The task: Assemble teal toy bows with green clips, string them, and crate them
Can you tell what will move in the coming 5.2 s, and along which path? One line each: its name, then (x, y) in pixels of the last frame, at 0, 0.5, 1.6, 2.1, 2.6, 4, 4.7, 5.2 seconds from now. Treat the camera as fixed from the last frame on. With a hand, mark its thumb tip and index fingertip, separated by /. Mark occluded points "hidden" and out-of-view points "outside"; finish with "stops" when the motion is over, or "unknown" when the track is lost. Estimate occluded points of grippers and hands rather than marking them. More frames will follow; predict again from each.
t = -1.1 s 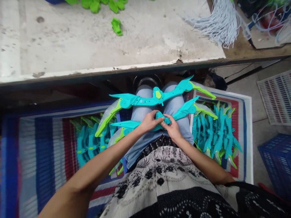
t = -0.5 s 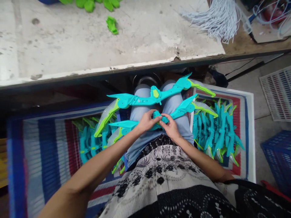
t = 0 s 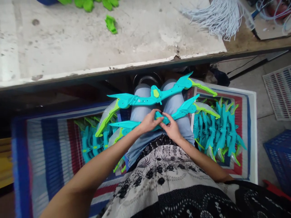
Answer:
white bow string: hidden hidden hidden hidden hidden hidden (230, 10) (237, 53)
left hand: (163, 117)/(161, 112) (161, 116)/(159, 109) (165, 119)/(156, 109) (160, 119)/(153, 111) (160, 120)/(153, 110) (160, 120)/(155, 113) (154, 105)/(149, 93) (163, 102)/(160, 92)
right hand: (159, 122)/(161, 113) (159, 124)/(160, 114) (164, 123)/(165, 115) (161, 126)/(166, 120) (161, 127)/(165, 120) (169, 115)/(169, 111) (222, 41)/(225, 36) (232, 85)/(232, 86)

